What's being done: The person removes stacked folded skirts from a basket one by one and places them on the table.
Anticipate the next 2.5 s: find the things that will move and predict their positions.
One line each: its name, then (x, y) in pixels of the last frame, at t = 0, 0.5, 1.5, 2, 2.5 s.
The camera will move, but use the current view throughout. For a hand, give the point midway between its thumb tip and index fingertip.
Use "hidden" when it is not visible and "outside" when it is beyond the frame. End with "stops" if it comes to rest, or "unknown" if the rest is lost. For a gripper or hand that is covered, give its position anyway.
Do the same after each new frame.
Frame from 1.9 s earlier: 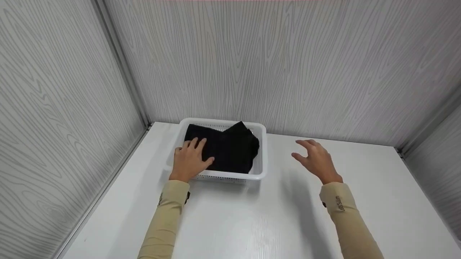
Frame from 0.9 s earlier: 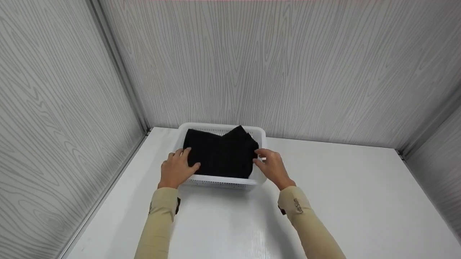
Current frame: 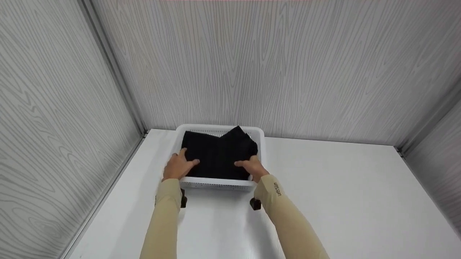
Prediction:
right hand: (243, 156) (242, 156) (236, 153) (230, 154) (232, 154)

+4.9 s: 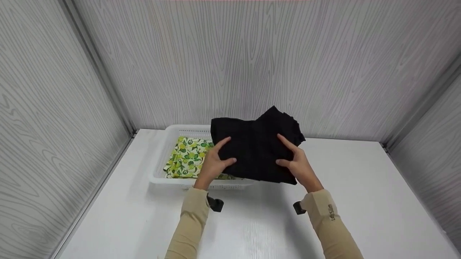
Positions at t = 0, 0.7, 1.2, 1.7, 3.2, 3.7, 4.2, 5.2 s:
folded black skirt: (256, 148) (277, 151) (289, 154) (298, 156) (305, 175) stops
left hand: (231, 145) (250, 148) (263, 149) (272, 152) (275, 172) (272, 173) (271, 172) (276, 171)
right hand: (274, 144) (295, 150) (308, 151) (318, 155) (323, 171) (324, 175) (325, 175) (330, 170)

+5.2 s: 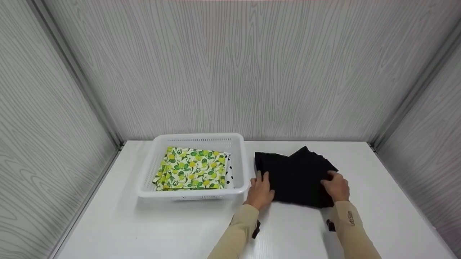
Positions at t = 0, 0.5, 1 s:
left hand: (267, 177) (247, 165) (209, 162)
right hand: (321, 172) (291, 150) (251, 146)

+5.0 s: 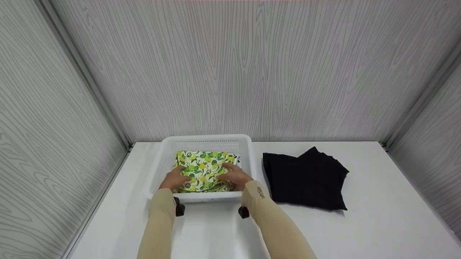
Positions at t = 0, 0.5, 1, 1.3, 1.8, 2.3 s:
right hand: (216, 167) (218, 171) (221, 165) (225, 173) (216, 169) (220, 160)

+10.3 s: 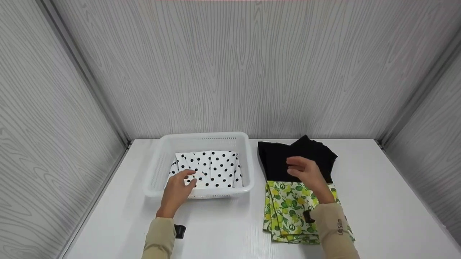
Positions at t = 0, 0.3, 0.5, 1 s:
left hand: (193, 173) (189, 171) (187, 171) (183, 168)
right hand: (285, 161) (276, 157) (268, 156) (248, 155)

